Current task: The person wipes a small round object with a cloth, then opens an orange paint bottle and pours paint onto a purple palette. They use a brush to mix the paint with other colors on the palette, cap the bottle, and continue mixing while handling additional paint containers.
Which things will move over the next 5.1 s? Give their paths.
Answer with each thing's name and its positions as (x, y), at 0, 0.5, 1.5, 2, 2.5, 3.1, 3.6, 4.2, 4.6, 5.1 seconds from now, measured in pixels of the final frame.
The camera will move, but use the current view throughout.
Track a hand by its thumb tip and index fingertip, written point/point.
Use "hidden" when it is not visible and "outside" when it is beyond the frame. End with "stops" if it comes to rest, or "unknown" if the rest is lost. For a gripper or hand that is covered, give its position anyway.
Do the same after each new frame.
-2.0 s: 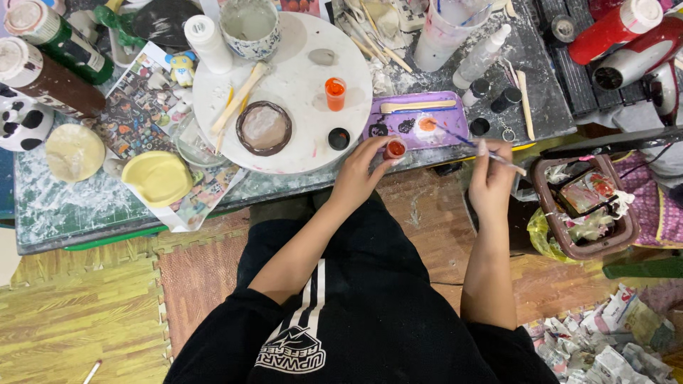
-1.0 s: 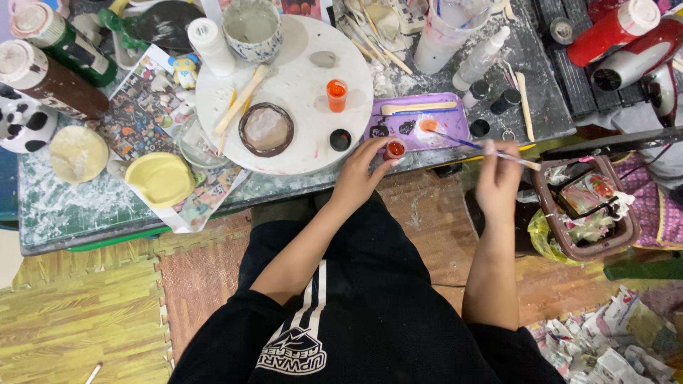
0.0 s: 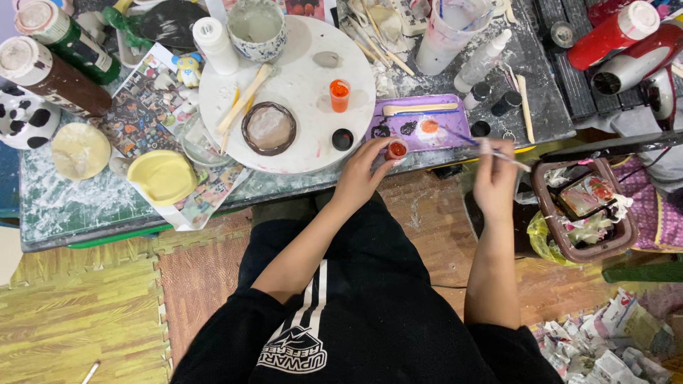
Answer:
blue-handled paintbrush: (482, 146) (483, 149) (489, 149) (492, 150) (488, 151) (481, 150) (485, 152) (487, 195) (457, 187) (490, 181)
right hand: (487, 146)/(485, 150) (490, 145)/(488, 151) (487, 147)/(486, 151) (490, 148)/(487, 154) (489, 149)/(488, 154) (485, 150)/(486, 156) (491, 150)/(489, 156) (480, 184)/(482, 185) (455, 181)/(455, 181) (491, 175)/(490, 177)

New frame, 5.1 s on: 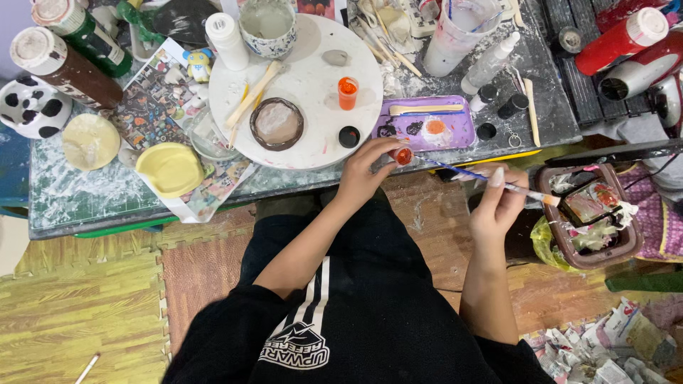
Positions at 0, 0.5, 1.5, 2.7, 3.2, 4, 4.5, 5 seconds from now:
blue-handled paintbrush: (496, 181) (497, 155) (491, 147) (500, 149) (494, 147) (496, 154) (481, 150) (487, 153)
right hand: (498, 175)/(497, 177) (503, 149)/(500, 154) (494, 143)/(493, 150) (503, 142)/(499, 149) (495, 140)/(495, 148) (501, 151)/(500, 158) (483, 149)/(484, 153) (492, 149)/(491, 155)

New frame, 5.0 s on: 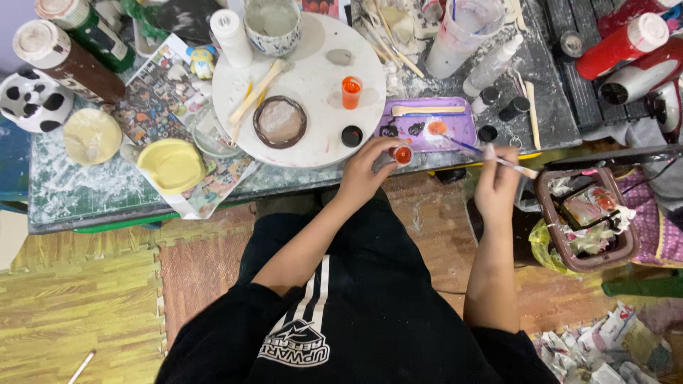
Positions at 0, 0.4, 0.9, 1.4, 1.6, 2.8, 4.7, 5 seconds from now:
blue-handled paintbrush: (489, 155) (511, 141) (488, 122) (467, 111) stops
small red paint jar: (402, 155) (401, 156) (399, 160) (300, 147) (301, 155) (340, 175) outside outside
black cap of red paint jar: (352, 135) (352, 135) (352, 135) (353, 136) (355, 134) (358, 172) outside outside
left hand: (397, 167)/(400, 143) (396, 166)/(399, 141) (395, 169)/(395, 147) (301, 159)/(285, 138) (300, 164)/(285, 142) (329, 154)/(338, 180) (329, 18)/outside (353, 125)/(320, 51)
right hand: (494, 151)/(493, 157) (519, 135)/(508, 142) (492, 111)/(482, 128) (359, 154)/(382, 129) (351, 148)/(375, 125) (368, 180)/(362, 160) outside unknown

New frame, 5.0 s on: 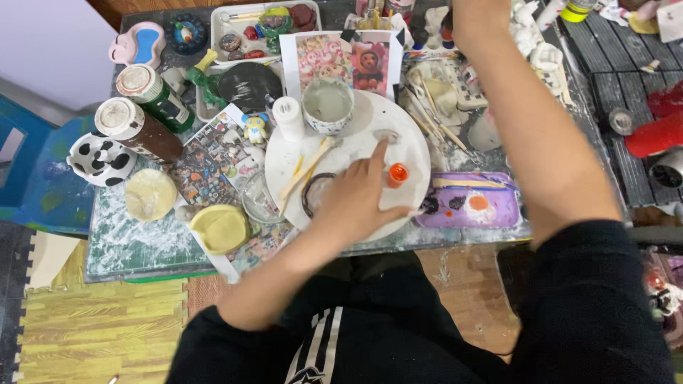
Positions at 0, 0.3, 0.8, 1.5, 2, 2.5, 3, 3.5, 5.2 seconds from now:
black cap of red paint jar: (454, 30) (441, 25) (435, 34) hidden hidden hidden hidden hidden (440, 37)
small orange paint jar: (397, 175) (397, 175) (398, 174) (416, 193) (420, 212) (422, 235) (389, 251) (382, 257) (497, 22)
black cap of orange paint jar: (534, 218) (534, 218) (534, 218) (534, 218) (533, 213) (454, 236) (410, 251) (400, 255) (513, 7)
printed reference picture sheet: (341, 61) (341, 61) (341, 61) (341, 61) (341, 61) (341, 61) (341, 61) (341, 61) (325, 64)
left hand: (405, 208)/(379, 138) (400, 202)/(381, 138) (399, 192)/(389, 137) (416, 206)/(417, 180) (421, 226)/(422, 201) (422, 249)/(422, 221) (390, 268)/(394, 240) (378, 254)/(374, 253) (423, 58)/(419, 39)

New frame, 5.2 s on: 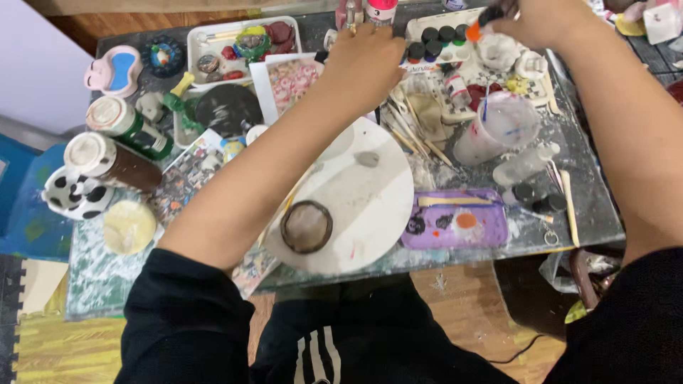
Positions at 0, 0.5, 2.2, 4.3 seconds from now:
small orange paint jar: (476, 30) (467, 48) hidden (468, 55)
black cap of orange paint jar: (491, 15) (476, 39) hidden (471, 47)
printed reference picture sheet: (299, 83) (309, 80) (333, 74) (332, 90)
left hand: (399, 75)/(393, 55) (389, 45)/(390, 38) unknown
right hand: (489, 31)/(499, 8) (480, 50)/(478, 32) (403, 80)/(393, 60) (502, 42)/(506, 33)

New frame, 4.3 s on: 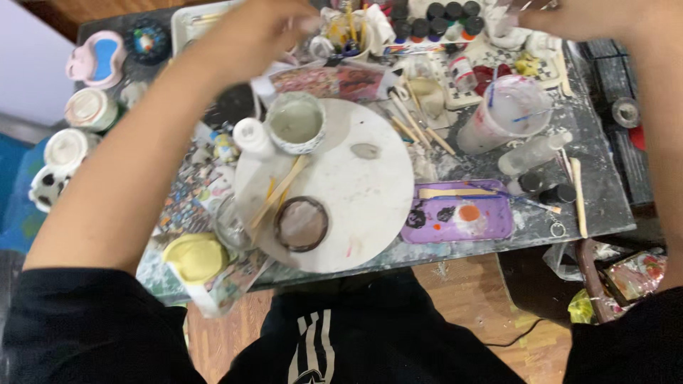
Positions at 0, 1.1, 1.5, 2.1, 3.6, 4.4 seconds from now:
printed reference picture sheet: (326, 82) (347, 120) (345, 119) (349, 120) (364, 115) (364, 115)
small white clay piece: hidden (402, 1) outside (363, 1) stops
left hand: (305, 33)/(313, 24) (347, 114)/(361, 115) (344, 117)/(357, 111) (352, 115)/(360, 112) (392, 69)/(412, 43) (386, 83)/(408, 50)
right hand: (510, 20)/(514, 9) (424, 6)/outside outside (443, 34)/(428, 22) (461, 28)/(466, 4) (476, 25)/(489, 8)

